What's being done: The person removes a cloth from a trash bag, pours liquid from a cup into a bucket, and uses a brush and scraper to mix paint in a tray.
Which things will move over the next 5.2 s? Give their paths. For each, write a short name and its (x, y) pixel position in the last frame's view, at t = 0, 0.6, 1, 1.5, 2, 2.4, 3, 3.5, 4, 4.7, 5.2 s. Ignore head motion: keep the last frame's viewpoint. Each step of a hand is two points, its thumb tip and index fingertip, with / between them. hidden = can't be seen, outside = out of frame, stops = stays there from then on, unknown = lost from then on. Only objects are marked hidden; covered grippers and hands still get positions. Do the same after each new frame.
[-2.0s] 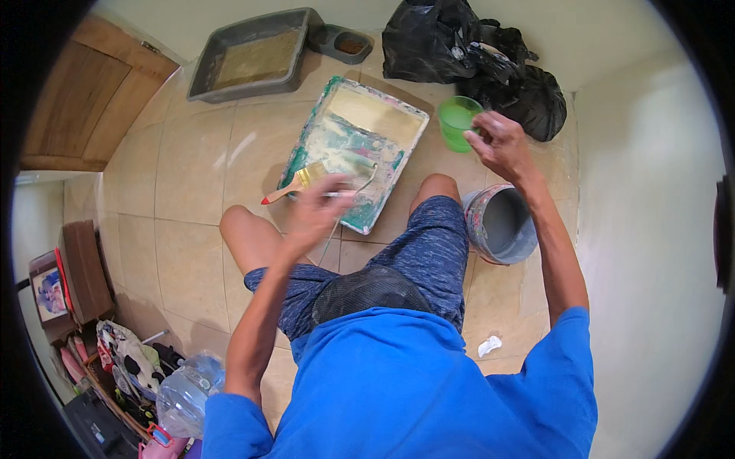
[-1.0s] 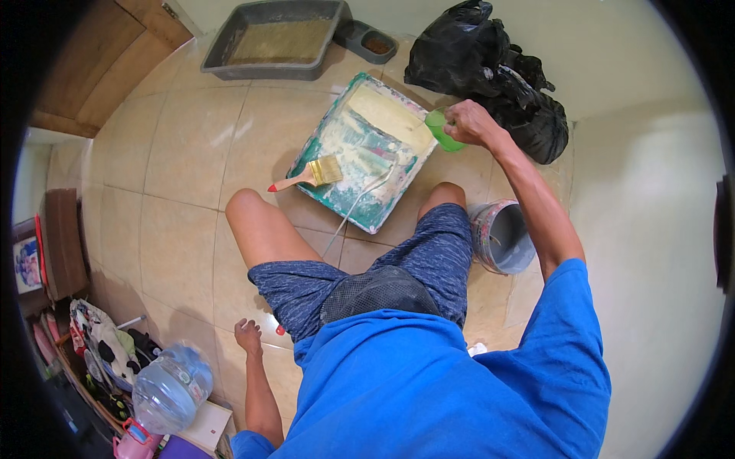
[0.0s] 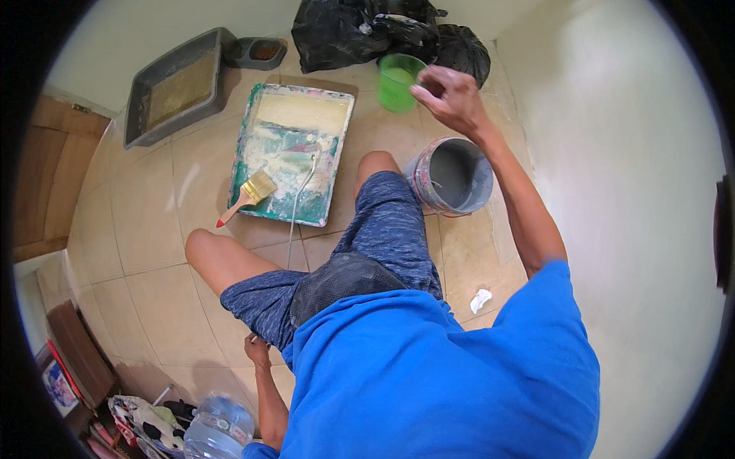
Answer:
green plastic cup: (400, 83) (442, 167) (450, 168) stops
paint-covered flat scraper stick: (436, 185) (436, 185) (439, 185) (498, 190) (498, 169) (331, 149) (332, 139) (323, 140) (316, 138) (329, 130) (319, 137)
left hand: (260, 333)/(256, 331) (249, 327)/(244, 326) (245, 319)/(240, 313) (244, 308)/(241, 303) (232, 303)/(227, 299) (220, 299)/(210, 298) (203, 217)/(194, 211) (201, 269)/(194, 273) (229, 284)/(202, 281) (224, 286)/(201, 282) unknown
right hand: (416, 90)/(426, 86) (453, 175)/(456, 167) (441, 186)/(443, 176) (535, 197)/(529, 200) (535, 229)/(530, 222) (362, 172)/(357, 166) (345, 163)/(344, 163) (329, 166)/(335, 154) (323, 162)/(325, 151) (335, 160)/(337, 147) (331, 159)/(331, 149)

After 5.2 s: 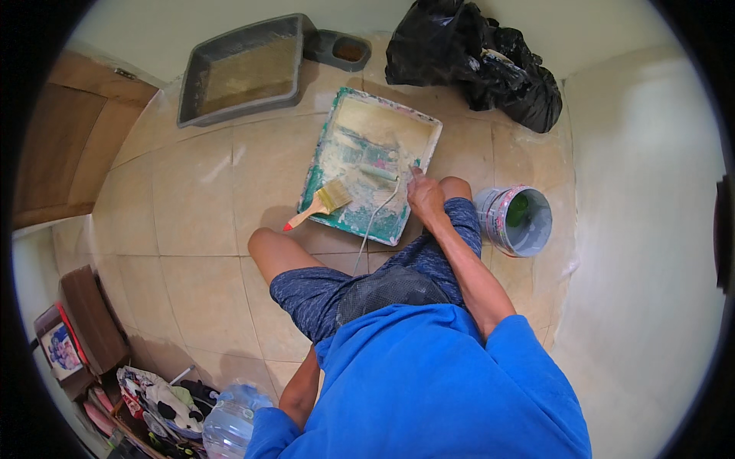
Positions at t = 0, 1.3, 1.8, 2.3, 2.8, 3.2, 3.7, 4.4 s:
paint-covered flat scraper stick: (408, 158) (411, 155) (412, 165) stops
paint roller with long red handle: (378, 209) hidden hidden (325, 196) (328, 180) (322, 189) stops
right hand: (415, 182)/(414, 171) (415, 182)/(413, 174) (423, 188)/(422, 178) (426, 193)/(427, 182) stops

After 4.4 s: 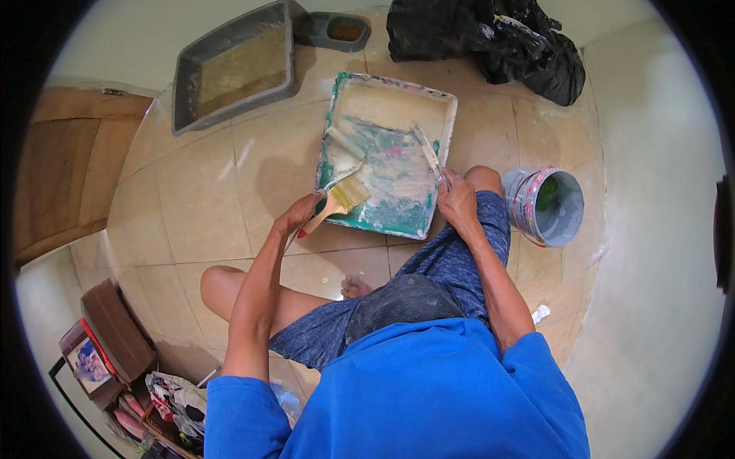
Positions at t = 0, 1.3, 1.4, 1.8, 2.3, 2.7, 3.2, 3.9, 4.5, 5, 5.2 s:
paint-covered flat scraper stick: (428, 153) (414, 137) (413, 136) (407, 138) (414, 141) (418, 139) (409, 124) (378, 116) (439, 138) (406, 136) (425, 135)
paint roller with long red handle: (335, 181) (348, 175) (348, 174) (344, 178) (348, 177) (352, 178) (353, 179) (347, 159) (354, 169) stops
left hand: (321, 192)/(326, 196) (329, 184)/(325, 202) (333, 183)/(328, 200) (325, 189)/(326, 191) (328, 183)/(325, 190) (331, 179)/(333, 186) (333, 179)/(332, 185) (324, 154)/(315, 168) (334, 167)/(331, 176) (326, 170)/(324, 181) (330, 170)/(328, 180)
right hand: (444, 181)/(442, 169) (425, 162)/(420, 150) (427, 161)/(422, 151) (419, 166)/(417, 160) (421, 170)/(420, 166) (422, 165)/(424, 158) (410, 149)/(415, 148) (384, 142)/(385, 138) (436, 158)/(436, 162) (414, 165)/(417, 161) (424, 160)/(428, 151)

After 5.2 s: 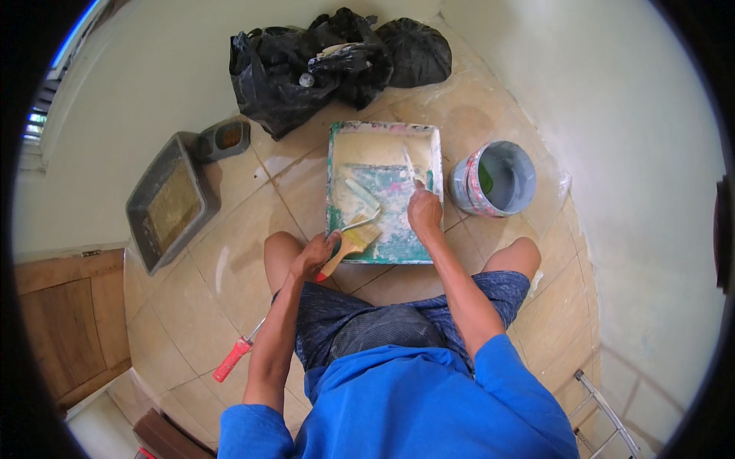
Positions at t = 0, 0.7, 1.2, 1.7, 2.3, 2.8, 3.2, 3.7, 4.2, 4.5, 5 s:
paint-covered flat scraper stick: (411, 170) (370, 166) (373, 162) (369, 171) (416, 171) (414, 174) (402, 175) (426, 176) (383, 175) (380, 173) (373, 169)
right hand: (418, 193)/(417, 182) (384, 191)/(382, 181) (386, 188)/(385, 177) (387, 195)/(383, 183) (427, 195)/(425, 187) (422, 199)/(422, 192) (419, 202)/(417, 189) (430, 205)/(431, 196) (396, 199)/(395, 186) (393, 194)/(392, 191) (385, 191)/(384, 182)

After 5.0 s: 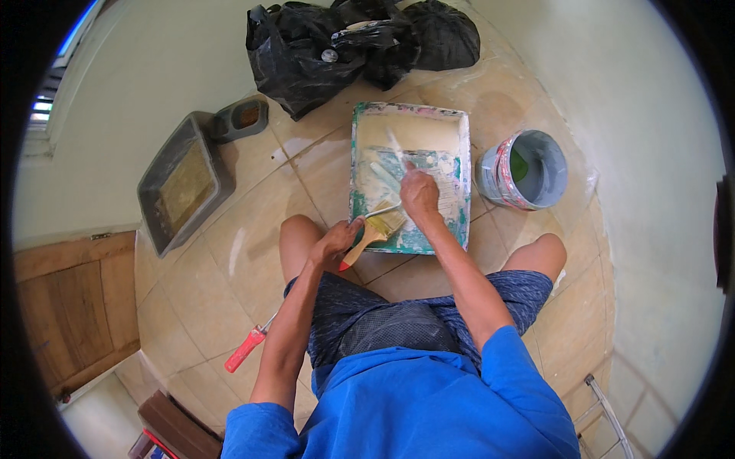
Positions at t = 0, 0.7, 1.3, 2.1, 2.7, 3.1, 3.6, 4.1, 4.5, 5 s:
paint-covered flat scraper stick: (400, 153) (437, 160) (435, 157) (445, 163) (460, 161) (463, 158) (462, 161) (433, 159) (416, 158) (400, 154)
right hand: (412, 177)/(411, 167) (448, 183)/(449, 176) (450, 185)/(455, 183) (459, 188)/(460, 188) (460, 186)/(459, 188) (469, 187)/(469, 189) (463, 190)/(465, 195) (442, 188)/(444, 191) (424, 182)/(424, 183) (412, 176)/(411, 179)

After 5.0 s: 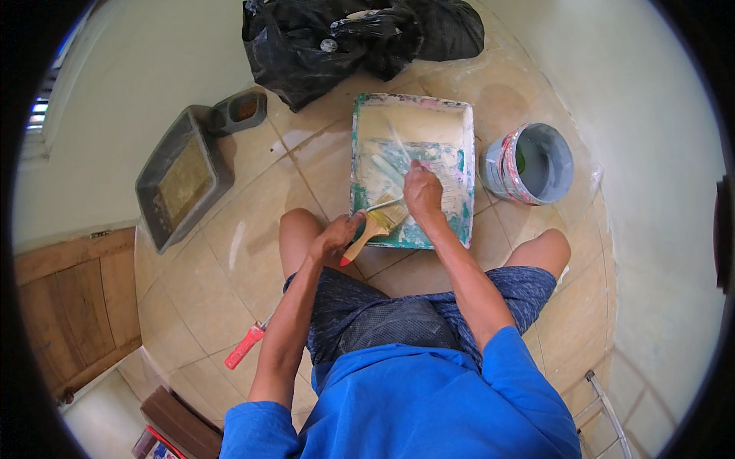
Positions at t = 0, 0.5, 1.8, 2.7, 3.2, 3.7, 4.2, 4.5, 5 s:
paint-covered flat scraper stick: (401, 146) (396, 142) (462, 151) (409, 150) (416, 147) (388, 145) (456, 151) (448, 150) (460, 151)
right hand: (413, 169)/(412, 172) (411, 167)/(411, 169) (463, 178)/(463, 184) (422, 177)/(422, 178) (426, 169)/(426, 172) (409, 167)/(409, 168) (463, 180)/(462, 184) (457, 177)/(456, 181) (465, 182)/(464, 186)

